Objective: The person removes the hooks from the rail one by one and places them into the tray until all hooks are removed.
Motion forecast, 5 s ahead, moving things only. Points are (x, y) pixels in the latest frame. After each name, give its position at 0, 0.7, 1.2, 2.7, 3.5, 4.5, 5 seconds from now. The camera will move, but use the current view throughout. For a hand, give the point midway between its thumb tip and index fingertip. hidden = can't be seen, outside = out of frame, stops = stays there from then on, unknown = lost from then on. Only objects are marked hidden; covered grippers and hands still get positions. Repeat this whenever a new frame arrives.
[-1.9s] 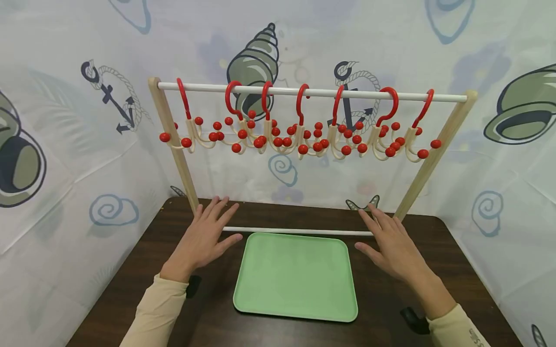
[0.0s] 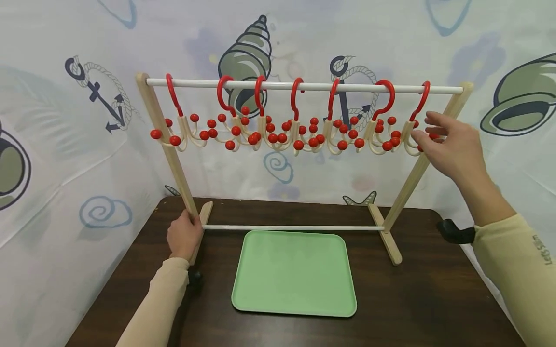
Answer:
red and cream multi-prong hook: (407, 129) (411, 125) (432, 117) (331, 247) (329, 244) stops
right hand: (413, 121) (405, 120) (431, 110) (323, 245) (320, 244) (375, 183) (372, 120)

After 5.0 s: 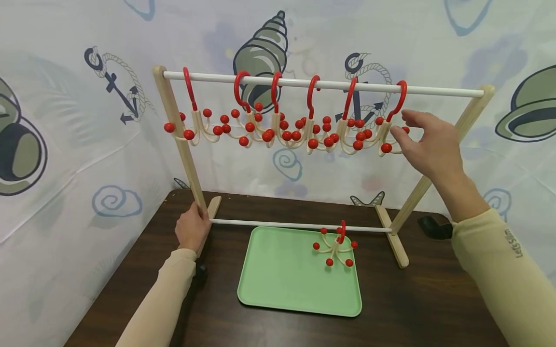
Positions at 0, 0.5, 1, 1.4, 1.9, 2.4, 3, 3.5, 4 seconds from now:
red and cream multi-prong hook: (384, 128) (386, 128) (395, 122) (420, 119) (411, 190) (367, 263) (343, 283) stops
right hand: (389, 121) (375, 125) (387, 118) (413, 115) (404, 190) (364, 261) (335, 280) (335, 281) (338, 283)

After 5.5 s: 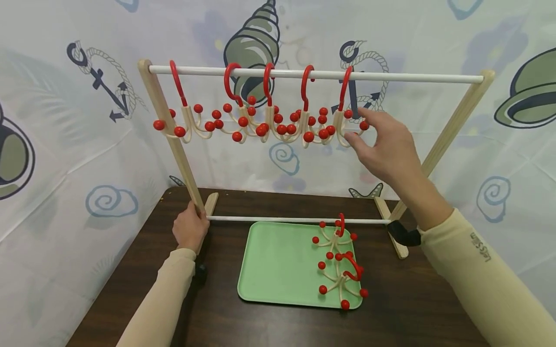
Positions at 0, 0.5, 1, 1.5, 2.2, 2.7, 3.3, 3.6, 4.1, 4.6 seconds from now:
red and cream multi-prong hook: (338, 119) (338, 116) (343, 117) (357, 105) (372, 142) (324, 213) (307, 227) (307, 231) (306, 231) (309, 236)
right hand: (344, 123) (330, 112) (332, 114) (345, 101) (357, 139) (313, 211) (297, 229) (297, 231) (297, 230) (300, 234)

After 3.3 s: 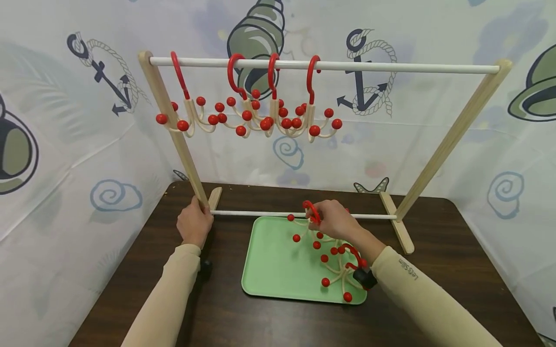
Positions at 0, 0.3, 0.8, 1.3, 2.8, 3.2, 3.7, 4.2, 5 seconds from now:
red and cream multi-prong hook: (310, 112) (310, 112) (310, 112) (310, 112) (310, 112) (310, 112) (310, 111) (315, 108) (352, 101)
right hand: (301, 224) (301, 226) (301, 226) (304, 229) (330, 128) (306, 105) (301, 109) (306, 105) (342, 99)

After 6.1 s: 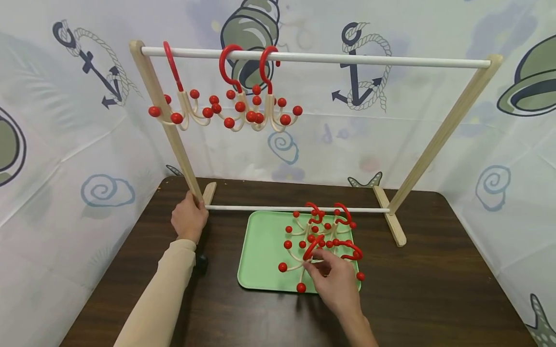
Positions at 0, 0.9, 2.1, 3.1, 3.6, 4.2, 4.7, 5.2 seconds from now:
red and cream multi-prong hook: (269, 102) (269, 102) (269, 102) (269, 102) (269, 102) (271, 102) (295, 94) (312, 106)
right hand: (298, 259) (303, 263) (313, 264) (293, 142) (264, 92) (262, 95) (286, 86) (303, 96)

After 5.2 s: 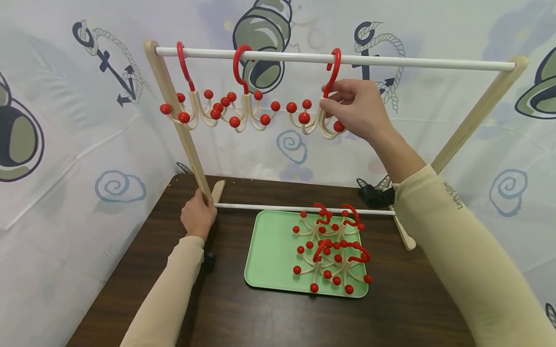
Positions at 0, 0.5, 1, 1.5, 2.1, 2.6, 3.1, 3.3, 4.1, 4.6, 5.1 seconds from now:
red and cream multi-prong hook: (323, 105) (341, 94) (323, 133) (288, 209) (284, 220) (283, 215) (286, 220) stops
right hand: (315, 96) (333, 86) (315, 129) (280, 206) (275, 218) (276, 212) (281, 217) (282, 218) (291, 218) (295, 192) (272, 117)

